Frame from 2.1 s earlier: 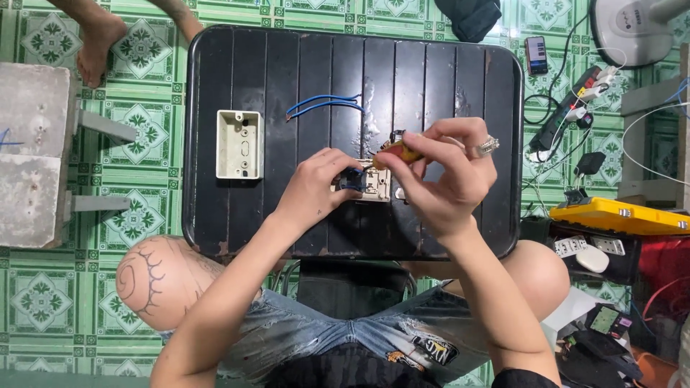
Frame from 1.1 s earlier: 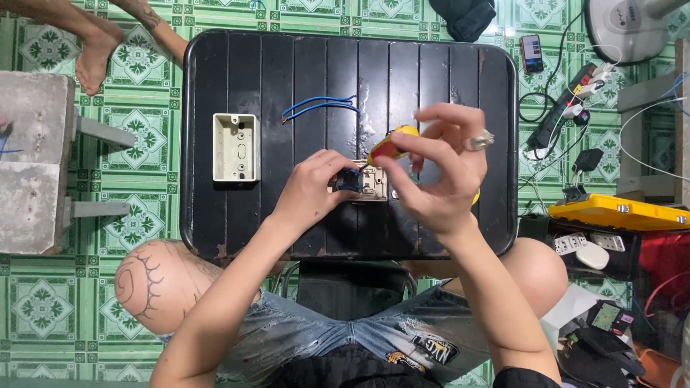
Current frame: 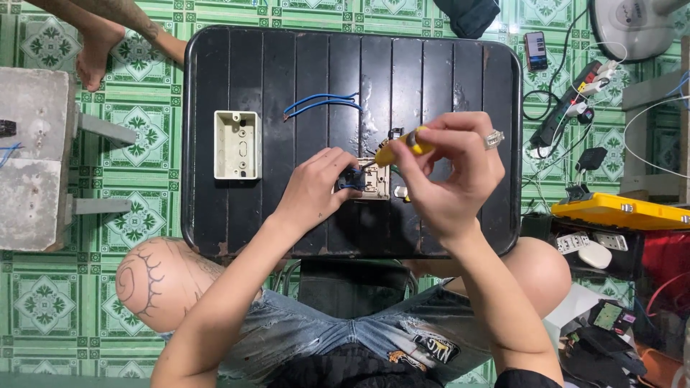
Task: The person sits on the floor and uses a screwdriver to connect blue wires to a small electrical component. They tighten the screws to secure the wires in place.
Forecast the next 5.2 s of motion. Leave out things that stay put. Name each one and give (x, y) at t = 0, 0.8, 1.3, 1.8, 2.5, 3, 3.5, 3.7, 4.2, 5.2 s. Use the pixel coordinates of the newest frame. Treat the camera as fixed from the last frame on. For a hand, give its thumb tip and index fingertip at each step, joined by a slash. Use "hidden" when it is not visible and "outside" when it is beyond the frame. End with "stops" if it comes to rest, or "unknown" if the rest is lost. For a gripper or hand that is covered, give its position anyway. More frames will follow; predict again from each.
yellow and red screwdriver: (395, 150) (394, 144) (392, 150) (393, 148) (395, 145) (389, 155) (497, 132) (493, 124) (494, 120) (510, 104)
left hand: (358, 194)/(356, 170) (355, 198)/(356, 170) (361, 164)/(374, 156) (383, 166)/(378, 161) (363, 173)/(369, 166) (365, 173)/(372, 152) (359, 154)/(364, 126) (358, 149)/(361, 128) (362, 189)/(355, 145) (361, 186)/(362, 158)
right hand: (397, 140)/(421, 132) (401, 139)/(401, 139) (401, 150)/(392, 140) (378, 145)/(387, 133) (381, 147)/(393, 105) (373, 159)/(378, 124) (521, 124)/(563, 92) (512, 107)/(547, 81) (502, 97)/(533, 72) (501, 100)/(542, 81)

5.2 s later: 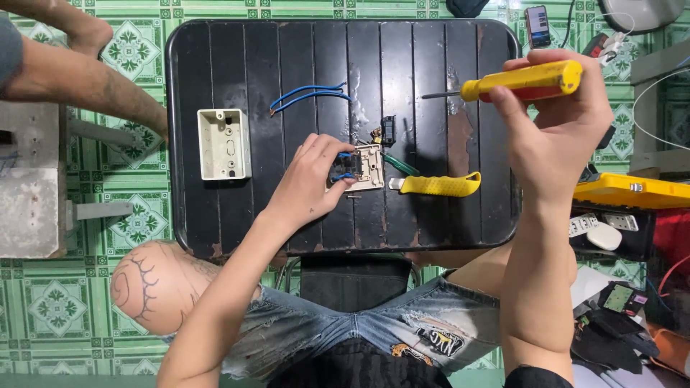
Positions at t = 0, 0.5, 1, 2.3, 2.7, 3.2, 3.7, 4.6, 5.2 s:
white socket plate with black module and blue wires: (356, 168) (363, 168) (354, 162) (337, 172) (335, 173) (342, 164) (346, 165) stops
yellow and red screwdriver: (501, 86) (455, 129) (455, 141) (432, 113) (430, 112) (424, 138) (427, 116) stops
small green screwdriver: (397, 163) (397, 163) (397, 163) (397, 163) (397, 163) (397, 163) (397, 163) (392, 159) (384, 155)
left hand: (352, 180)/(352, 151) (360, 184)/(359, 151) (349, 182)/(352, 149) (329, 187)/(333, 151) (317, 191)/(315, 157) (323, 183)/(320, 151) (341, 184)/(342, 146) (345, 182)/(345, 150) (347, 184)/(350, 151)
right hand: (491, 82)/(533, 59) (437, 134)/(430, 120) (426, 146)/(426, 138) (394, 170)/(401, 157) (390, 169)/(399, 156) (421, 163)/(409, 144) (400, 169)/(408, 156) (403, 164)/(402, 154) (399, 156)/(396, 146)

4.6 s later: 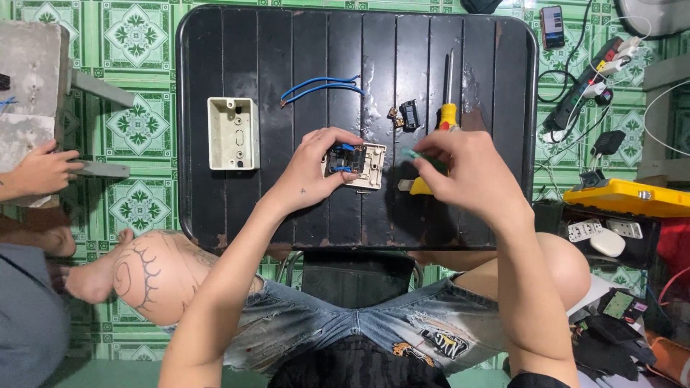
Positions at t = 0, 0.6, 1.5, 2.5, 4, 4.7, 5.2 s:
small green screwdriver: (416, 156) (408, 152) (404, 151) (397, 138) (405, 151) (407, 149) (401, 147)
right hand: (417, 162)/(415, 151) (413, 153)/(410, 143) (408, 151)/(404, 143) (388, 145)/(385, 133) (410, 150)/(402, 153) (405, 151)/(392, 152) (414, 148)/(408, 117)

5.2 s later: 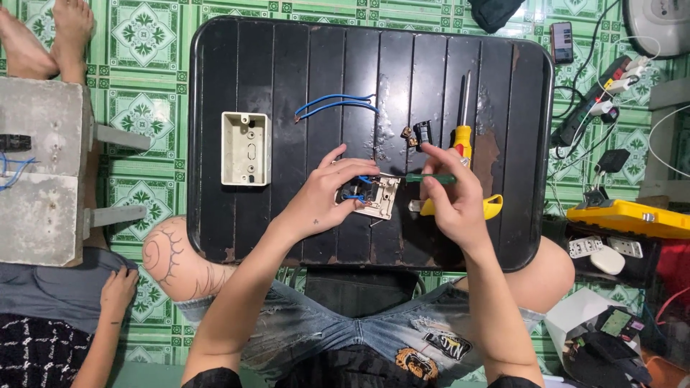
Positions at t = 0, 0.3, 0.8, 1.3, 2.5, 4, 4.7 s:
right hand: (429, 175)/(425, 145) (435, 174)/(432, 144) (438, 179)/(442, 140) (436, 173)/(437, 141) (434, 174)/(444, 131) (425, 180)/(442, 133) (417, 179)/(439, 135)

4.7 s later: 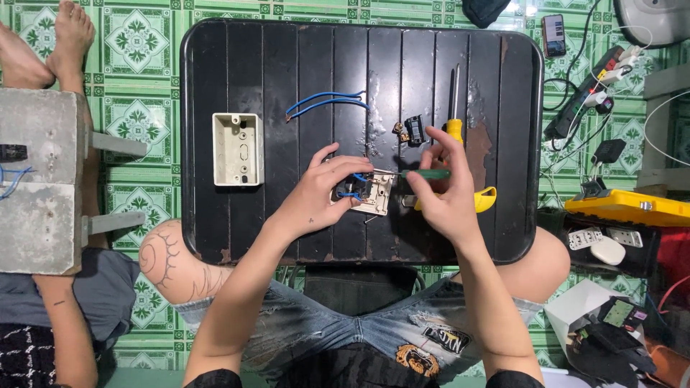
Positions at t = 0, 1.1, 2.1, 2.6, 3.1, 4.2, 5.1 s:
small green screwdriver: (416, 175) (428, 166) (380, 161) (395, 166) (423, 170) (405, 187) (406, 188)
right hand: (409, 173)/(429, 129) (438, 156)/(431, 140) (378, 180)/(376, 178) (405, 165)/(405, 161) (429, 174)/(436, 166) (410, 186)/(418, 179) (412, 174)/(399, 170)

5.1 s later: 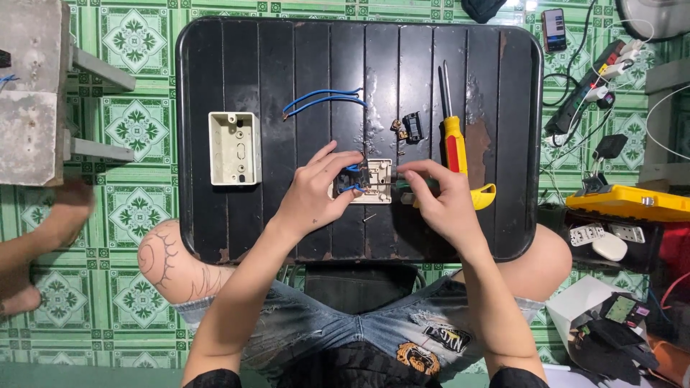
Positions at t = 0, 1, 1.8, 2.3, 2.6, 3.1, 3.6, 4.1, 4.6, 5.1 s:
right hand: (410, 172)/(397, 167) (399, 193)/(385, 162) (402, 190)/(400, 148) (394, 191)/(402, 143) (396, 194)/(404, 143) (399, 186)/(400, 149) (406, 187)/(400, 153) (399, 191)/(406, 145) (398, 189)/(402, 149) (393, 196)/(401, 149)

